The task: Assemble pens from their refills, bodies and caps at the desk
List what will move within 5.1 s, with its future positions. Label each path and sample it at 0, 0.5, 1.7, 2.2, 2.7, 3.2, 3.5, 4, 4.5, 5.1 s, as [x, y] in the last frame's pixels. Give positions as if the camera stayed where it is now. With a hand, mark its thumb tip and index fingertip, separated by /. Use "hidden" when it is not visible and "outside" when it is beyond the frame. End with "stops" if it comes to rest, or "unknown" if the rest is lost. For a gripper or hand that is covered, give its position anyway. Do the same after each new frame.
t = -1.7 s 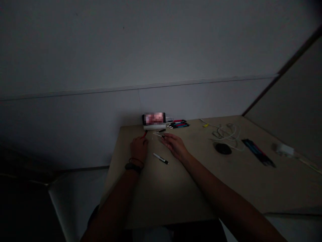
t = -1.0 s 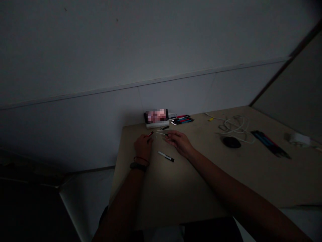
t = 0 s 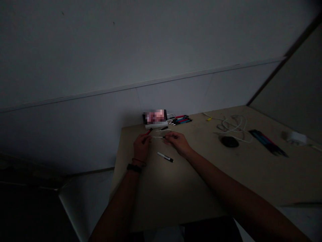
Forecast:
red pen body: [148, 134] [149, 135] [145, 133] [148, 134] [152, 139] [155, 141] [153, 141] [153, 142] [151, 140] [155, 143]
white refill with black grip: [160, 137] [161, 137] [156, 144] [158, 143] [167, 137] [169, 139] [168, 140] [168, 140] [171, 136] [171, 136]
left hand: [150, 137]/[151, 137] [150, 138]/[152, 138] [151, 136]/[150, 133] [154, 137]/[151, 132] [160, 139]/[158, 136] [162, 141]/[160, 138] [160, 140]/[160, 137] [157, 137]/[160, 138] [154, 137]/[156, 138] [160, 142]/[162, 142]
right hand: [165, 138]/[166, 137] [164, 138]/[166, 137] [157, 149]/[157, 147] [159, 147]/[157, 148] [165, 143]/[164, 143] [160, 144]/[160, 144] [161, 145]/[160, 144] [161, 145]/[161, 144] [164, 140]/[165, 142] [164, 140]/[162, 140]

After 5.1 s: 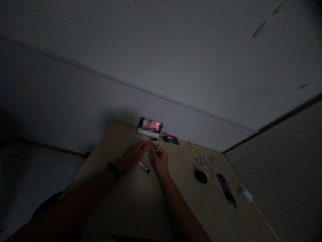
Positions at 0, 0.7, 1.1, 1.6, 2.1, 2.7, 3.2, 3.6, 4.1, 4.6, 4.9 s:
white refill with black grip: [159, 148] [158, 149] [156, 149] [155, 149] [154, 147] [152, 146] [151, 150] [150, 150] [150, 151] stops
right hand: [151, 148]/[149, 147] [150, 149]/[148, 149] [150, 150]/[147, 150] [149, 150]/[146, 149] [153, 148]/[148, 148] [151, 149]/[150, 140] [148, 150]/[146, 144] [148, 151]/[144, 146] [149, 151]/[146, 149] [151, 154]/[144, 151] [149, 154]/[146, 151]

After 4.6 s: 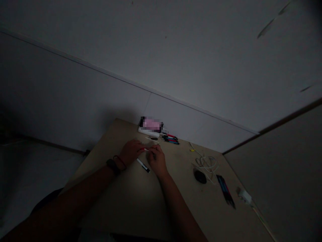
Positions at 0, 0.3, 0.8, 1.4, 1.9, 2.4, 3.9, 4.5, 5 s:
right hand: [150, 154]/[144, 151] [148, 154]/[146, 150] [149, 150]/[149, 150] [151, 148]/[152, 148] [153, 146]/[154, 154] [153, 147]/[153, 148] [153, 147]/[153, 146] [151, 148]/[151, 147] [151, 147]/[152, 152]

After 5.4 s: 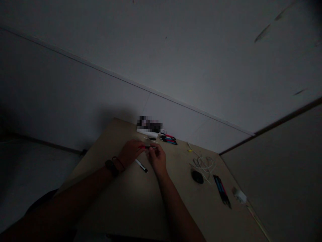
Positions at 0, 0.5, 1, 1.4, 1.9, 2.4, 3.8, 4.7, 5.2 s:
red pen body: [143, 147] [144, 149] [145, 149] [145, 149] [147, 149] [146, 147] [146, 148] [153, 146] [171, 147]
left hand: [146, 149]/[145, 148] [145, 152]/[144, 152] [146, 150]/[148, 149] [146, 150]/[146, 152] [147, 151]/[147, 153] [147, 149]/[148, 148] [145, 149]/[144, 151] [145, 149]/[146, 145] [129, 131]/[136, 136]
right hand: [150, 148]/[150, 146] [151, 147]/[152, 153] [156, 145]/[153, 145] [153, 146]/[151, 145] [154, 145]/[155, 150] [150, 148]/[150, 146] [147, 150]/[146, 148] [161, 144]/[159, 148] [173, 146]/[172, 149]

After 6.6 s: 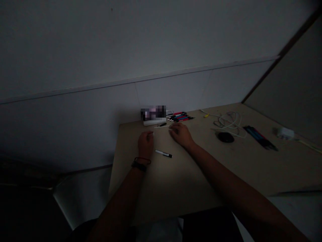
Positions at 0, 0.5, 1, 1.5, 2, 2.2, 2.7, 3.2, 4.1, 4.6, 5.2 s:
left hand: [152, 134]/[153, 133] [157, 139]/[157, 135] [155, 141]/[156, 137] [158, 162]/[157, 151] [161, 162]/[160, 151] [160, 158]/[158, 148] [159, 141]/[159, 135] [167, 134]/[165, 130] [167, 134]/[164, 131] [168, 135]/[166, 129] [163, 132]/[162, 132]
right hand: [171, 131]/[169, 129] [169, 134]/[166, 130] [168, 135]/[165, 130] [171, 142]/[167, 137] [172, 147]/[167, 139] [172, 147]/[167, 139] [169, 142]/[166, 133] [170, 133]/[166, 129] [169, 133]/[168, 126] stops

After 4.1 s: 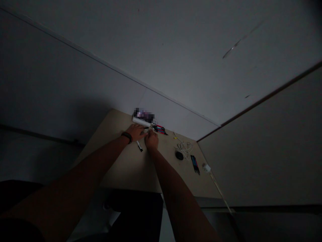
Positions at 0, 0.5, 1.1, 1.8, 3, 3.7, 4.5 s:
black pen grip section: [146, 128] [146, 128] [145, 128] [140, 121] [137, 126] stops
left hand: [147, 135]/[145, 132] [147, 136]/[147, 131] [145, 132]/[144, 132] [137, 123]/[139, 124] [142, 128]/[141, 126] stops
right hand: [148, 135]/[149, 130] [147, 136]/[148, 131] [148, 135]/[149, 131] [150, 134]/[150, 131] [148, 127]/[146, 129] [145, 129]/[144, 130] [145, 130]/[144, 127]

